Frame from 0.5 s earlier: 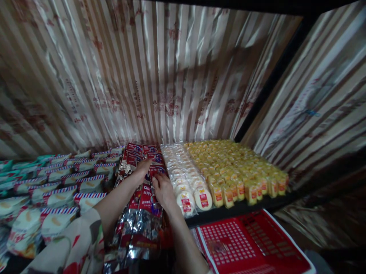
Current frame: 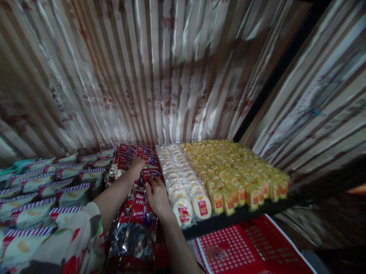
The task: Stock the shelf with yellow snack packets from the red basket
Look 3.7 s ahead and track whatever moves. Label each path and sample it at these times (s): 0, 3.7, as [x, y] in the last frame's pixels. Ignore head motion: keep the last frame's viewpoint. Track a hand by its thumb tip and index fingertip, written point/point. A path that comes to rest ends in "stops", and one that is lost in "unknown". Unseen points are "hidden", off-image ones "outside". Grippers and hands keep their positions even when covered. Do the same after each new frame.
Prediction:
left hand: [146, 163]/[148, 162] [160, 174]/[163, 171]
right hand: [148, 182]/[148, 177] [179, 164]/[181, 156]

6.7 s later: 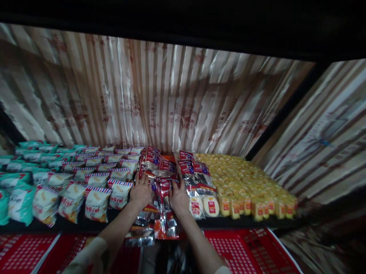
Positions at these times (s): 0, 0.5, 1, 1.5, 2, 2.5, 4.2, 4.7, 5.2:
red and silver snack packet: [164, 195] [167, 195] [172, 181] stops
red and silver snack packet: [151, 160] [151, 160] [149, 156] [147, 156] [148, 155] [146, 154] hidden [147, 158] [147, 158]
right hand: [172, 189]/[173, 180] [167, 182]/[166, 175] [143, 161]/[151, 155] [142, 161]/[149, 157] [141, 158]/[151, 155] [139, 156]/[147, 154] unknown

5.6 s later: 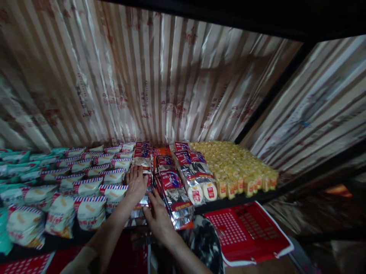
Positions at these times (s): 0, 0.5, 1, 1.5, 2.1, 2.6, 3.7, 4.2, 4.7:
red and silver snack packet: [174, 193] [173, 191] [173, 190] [171, 184] [149, 153] [142, 149] stops
red and silver snack packet: [200, 166] [200, 166] [200, 166] [200, 166] [200, 166] [200, 166] [198, 163] [193, 163] [156, 162]
left hand: [145, 176]/[142, 167] [151, 178]/[148, 168] [177, 211]/[172, 196] [169, 208]/[168, 188] [151, 178]/[149, 162] [147, 172]/[144, 161] [166, 182]/[167, 171] [180, 185]/[173, 170] [152, 173]/[150, 166]
right hand: [146, 208]/[148, 193] [176, 202]/[176, 189] [183, 203]/[186, 187] [183, 196]/[183, 183] [152, 154]/[154, 148] [144, 151]/[146, 149] [196, 166]/[199, 162] [191, 157]/[192, 156] [160, 158]/[162, 155]

